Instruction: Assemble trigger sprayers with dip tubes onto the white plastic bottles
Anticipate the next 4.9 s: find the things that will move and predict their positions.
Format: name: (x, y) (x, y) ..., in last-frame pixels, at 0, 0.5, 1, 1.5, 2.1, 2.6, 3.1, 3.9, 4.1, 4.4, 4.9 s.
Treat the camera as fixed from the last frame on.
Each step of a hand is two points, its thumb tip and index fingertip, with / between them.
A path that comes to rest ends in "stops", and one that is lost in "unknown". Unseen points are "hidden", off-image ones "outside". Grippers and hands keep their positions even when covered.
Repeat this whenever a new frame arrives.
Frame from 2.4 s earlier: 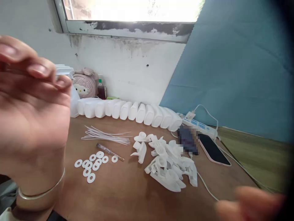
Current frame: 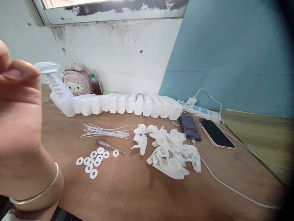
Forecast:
white ring gasket: (116, 153) (116, 153) (116, 153) (116, 153) (116, 152) (123, 174) (126, 171) (131, 167) (133, 165) (135, 169) (134, 172)
white trigger sprayer head: (170, 169) (170, 169) (170, 169) (170, 169) (170, 169) (144, 179) (130, 171) (130, 164) (131, 163) (132, 170) (134, 172)

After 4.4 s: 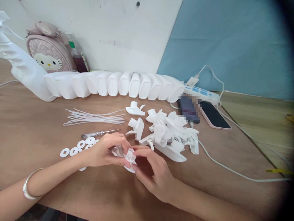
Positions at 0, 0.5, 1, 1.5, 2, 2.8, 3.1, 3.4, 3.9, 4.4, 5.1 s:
thin white dip tube: hidden hidden hidden hidden hidden hidden hidden hidden (100, 118) (101, 96) (97, 98)
left hand: (129, 168)/(125, 156) (130, 174)/(129, 162) (131, 170)/(129, 160) (130, 169)/(129, 161) (129, 168)/(130, 160) (131, 163)/(131, 154) (129, 159)/(131, 150) (96, 121)/(96, 119) (88, 119)/(87, 122) (121, 132)/(121, 129) (124, 139)/(124, 138)
right hand: (136, 166)/(133, 156) (127, 180)/(130, 158) (133, 166)/(127, 157) (131, 166)/(128, 160) (131, 167)/(129, 159) (135, 164)/(133, 153) (134, 164)/(131, 154) (134, 164)/(131, 155) (136, 167)/(131, 158) (134, 167)/(131, 153) (135, 165)/(130, 152)

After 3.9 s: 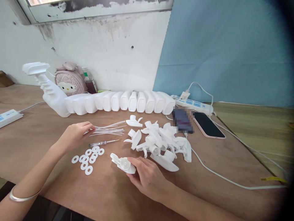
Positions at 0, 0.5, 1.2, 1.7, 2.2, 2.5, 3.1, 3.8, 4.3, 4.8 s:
thin white dip tube: (105, 130) (105, 114) (102, 116) (131, 112) (150, 122) (148, 125) (182, 157) (161, 140) (168, 139) (169, 137)
left hand: (96, 131)/(95, 133) (117, 139)/(118, 137) (120, 143)/(120, 143) (124, 154)/(125, 149) (126, 157)/(128, 155) (126, 160)/(127, 158) (127, 161)/(128, 164) (70, 114)/(64, 104) (67, 117)/(59, 113) (65, 113)/(63, 113)
right hand: (131, 170)/(127, 161) (130, 169)/(127, 157) (131, 168)/(127, 157) (130, 169)/(126, 157) (130, 170)/(127, 158) (131, 170)/(126, 158) (132, 169)/(126, 164) (131, 171)/(124, 157) (131, 171)/(121, 159) (131, 171)/(122, 159)

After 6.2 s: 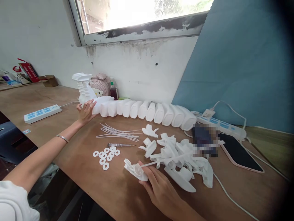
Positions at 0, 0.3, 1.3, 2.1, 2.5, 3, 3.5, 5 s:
white trigger sprayer head: (136, 170) (139, 172) (222, 172) (209, 181) (211, 183) (207, 180) (192, 184) (177, 203)
thin white dip tube: (181, 156) (177, 159) (202, 115) (158, 149) (157, 150) (157, 155) hidden hidden
white plastic bottle: (98, 104) (93, 102) (97, 137) (95, 139) (96, 140) (100, 143) (131, 151) (117, 163)
left hand: (98, 112)/(95, 102) (91, 113)/(87, 101) (61, 144)/(71, 139) (63, 145)/(72, 143) (64, 144)/(73, 142) (69, 144)/(78, 142) (97, 133)/(104, 132) (72, 155)/(80, 147)
right hand: (145, 179)/(139, 168) (147, 181)/(142, 172) (248, 171)/(226, 158) (214, 166)/(199, 158) (209, 167)/(193, 159) (207, 165)/(193, 157) (173, 185)/(182, 172) (158, 198)/(164, 189)

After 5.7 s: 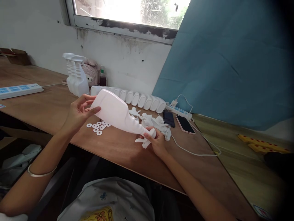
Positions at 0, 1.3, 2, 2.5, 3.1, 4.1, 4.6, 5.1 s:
white plastic bottle: (116, 112) (117, 111) (115, 115) (115, 114) (111, 119) (113, 122) stops
left hand: (101, 109)/(96, 101) (93, 104)/(95, 97) (100, 111)/(94, 101) (95, 112)/(96, 100) (79, 101)/(77, 105) (102, 128)/(106, 109) (103, 114)/(105, 109) (103, 129)/(105, 103)

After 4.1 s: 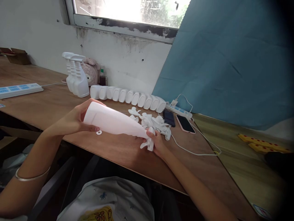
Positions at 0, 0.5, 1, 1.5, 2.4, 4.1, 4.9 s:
white trigger sprayer head: (150, 140) (150, 140) (150, 140) (152, 141) (149, 142) (51, 65) (62, 67)
white plastic bottle: (113, 121) (113, 121) (113, 121) (114, 123) (105, 138) (67, 101) (70, 103)
left hand: (102, 128)/(105, 108) (102, 114)/(104, 108) (103, 128)/(104, 103) (100, 120)/(104, 113) (97, 137)/(100, 132) (64, 76)/(64, 73) (74, 73)/(74, 73)
right hand: (146, 131)/(145, 132) (145, 131)/(145, 132) (146, 130)/(144, 133) (148, 131)/(145, 133) (141, 136)/(140, 138) (125, 148)/(121, 148) (123, 149)/(120, 150)

